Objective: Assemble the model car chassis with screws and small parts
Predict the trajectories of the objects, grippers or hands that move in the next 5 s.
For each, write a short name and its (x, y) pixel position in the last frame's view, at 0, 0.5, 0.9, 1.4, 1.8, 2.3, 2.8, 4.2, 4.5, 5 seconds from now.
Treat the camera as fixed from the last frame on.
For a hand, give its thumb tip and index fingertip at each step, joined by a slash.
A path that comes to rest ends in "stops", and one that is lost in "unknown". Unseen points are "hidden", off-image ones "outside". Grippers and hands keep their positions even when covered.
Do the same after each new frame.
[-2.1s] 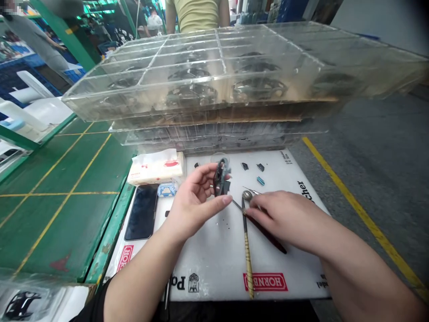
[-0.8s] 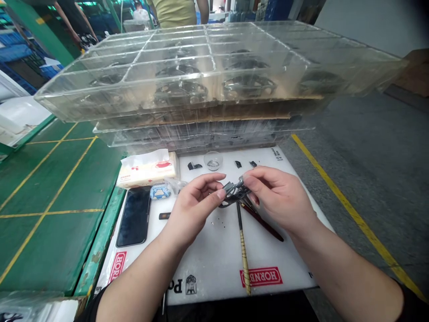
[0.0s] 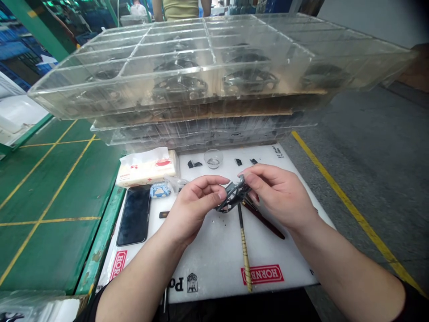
gray metal model car body: (233, 194) (236, 187) (236, 188) (237, 188) (237, 190) (238, 190) (233, 191) (239, 187) (239, 189) (228, 188)
left hand: (231, 193)/(229, 182) (238, 203)/(231, 183) (237, 200)/(232, 183) (236, 198)/(232, 183) (236, 198)/(234, 185) (236, 198)/(236, 185) (230, 190)/(224, 173) (241, 202)/(229, 187) (240, 203)/(230, 184) (233, 197)/(230, 182)
right hand: (242, 172)/(238, 181) (246, 169)/(244, 181) (246, 169)/(244, 182) (245, 168)/(244, 180) (244, 169)/(244, 180) (245, 168)/(244, 181) (242, 174)/(241, 185) (233, 184)/(233, 179) (235, 181)/(235, 179) (243, 175)/(246, 191)

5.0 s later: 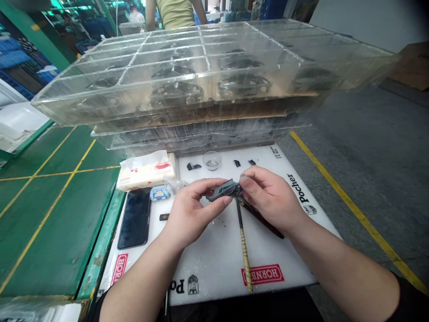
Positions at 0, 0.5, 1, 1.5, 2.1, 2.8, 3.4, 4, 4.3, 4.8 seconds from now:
left hand: (231, 198)/(228, 183) (227, 194)/(223, 178) (231, 198)/(227, 177) (223, 187)/(220, 175) (221, 183)/(218, 178) (219, 184)/(219, 179) (225, 191)/(218, 179) (237, 204)/(238, 189) (229, 190)/(232, 181) (226, 189)/(230, 179)
right hand: (239, 177)/(243, 192) (232, 179)/(240, 194) (237, 174)/(242, 194) (232, 179)/(240, 195) (229, 183)/(238, 199) (232, 183)/(238, 196) (233, 181)/(237, 190) (240, 178)/(231, 164) (233, 183)/(227, 166) (238, 180)/(228, 164)

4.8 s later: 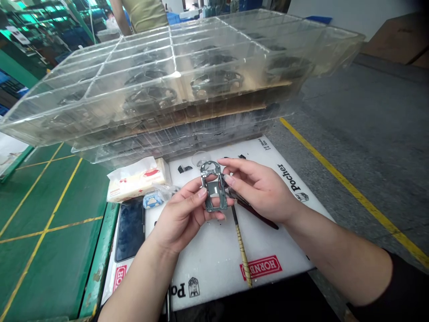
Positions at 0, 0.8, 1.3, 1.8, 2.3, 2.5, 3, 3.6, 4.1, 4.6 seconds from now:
gray metal model car body: (213, 186) (194, 175) (199, 177) (218, 189) (224, 192) (215, 184) (203, 179) (197, 178) (192, 177) (191, 176)
white-handled screwdriver: hidden (244, 185) (247, 161) (272, 157) (275, 151) (264, 153) (248, 170) hidden hidden (247, 185)
left hand: (212, 189)/(217, 179) (193, 176)/(196, 169) (194, 182)/(200, 171) (213, 189)/(220, 183) (219, 192)/(224, 185) (212, 186)/(216, 180) (200, 181)/(204, 174) (194, 179)/(197, 172) (191, 178)/(194, 171) (188, 177)/(191, 170)
right hand: (225, 179)/(214, 163) (248, 186)/(252, 186) (238, 161)/(241, 159) (266, 160)/(274, 134) (267, 151)/(269, 129) (257, 145)/(259, 135) (245, 172)/(244, 171) (226, 190)/(227, 188) (225, 194)/(227, 198) (247, 176)/(246, 179)

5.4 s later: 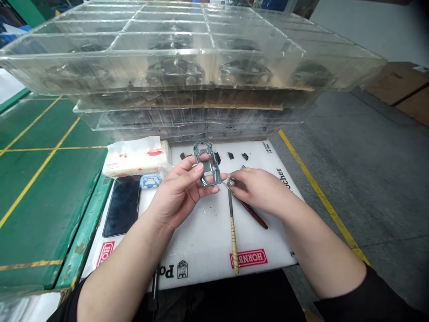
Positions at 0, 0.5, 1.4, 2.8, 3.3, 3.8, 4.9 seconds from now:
gray metal model car body: (207, 164) (211, 165) (229, 181) (228, 180) (227, 178) (205, 163) (222, 186)
silver metal screwdriver with round end: (234, 185) (257, 157) (289, 155) (289, 155) (286, 154) (247, 166) hidden
left hand: (208, 165)/(208, 159) (210, 167)/(211, 161) (226, 183)/(230, 175) (230, 189)/(227, 176) (229, 184)/(227, 174) (204, 164)/(206, 159) (223, 177)/(230, 185)
right hand: (233, 186)/(227, 180) (249, 162)/(252, 144) (270, 162)/(297, 139) (270, 162)/(289, 141) (268, 163)/(292, 143) (242, 173)/(240, 164) (224, 183)/(226, 174)

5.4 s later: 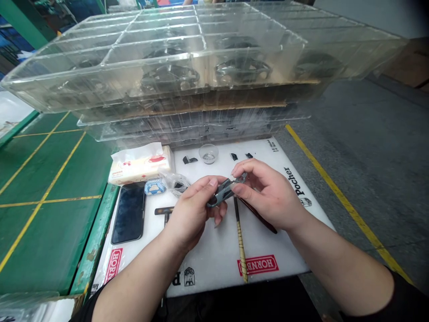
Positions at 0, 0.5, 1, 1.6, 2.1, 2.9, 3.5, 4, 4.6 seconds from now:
gray metal model car body: (226, 190) (226, 183) (225, 186) (229, 188) (229, 181) (229, 187) (227, 179) (223, 180) (212, 159)
left hand: (222, 178)/(229, 184) (237, 193)/(227, 175) (234, 195)/(230, 180) (236, 197)/(231, 182) (235, 190)/(226, 174) (220, 178)/(220, 173) (224, 191)/(222, 168) (221, 191)/(220, 171) (220, 189)/(194, 145)
right hand: (228, 184)/(234, 180) (241, 167)/(246, 186) (239, 169)/(237, 184) (233, 174)/(242, 186) (247, 165)/(246, 183) (242, 169)/(240, 184) (244, 160)/(244, 180) (236, 163)/(239, 164) (198, 125)/(222, 130)

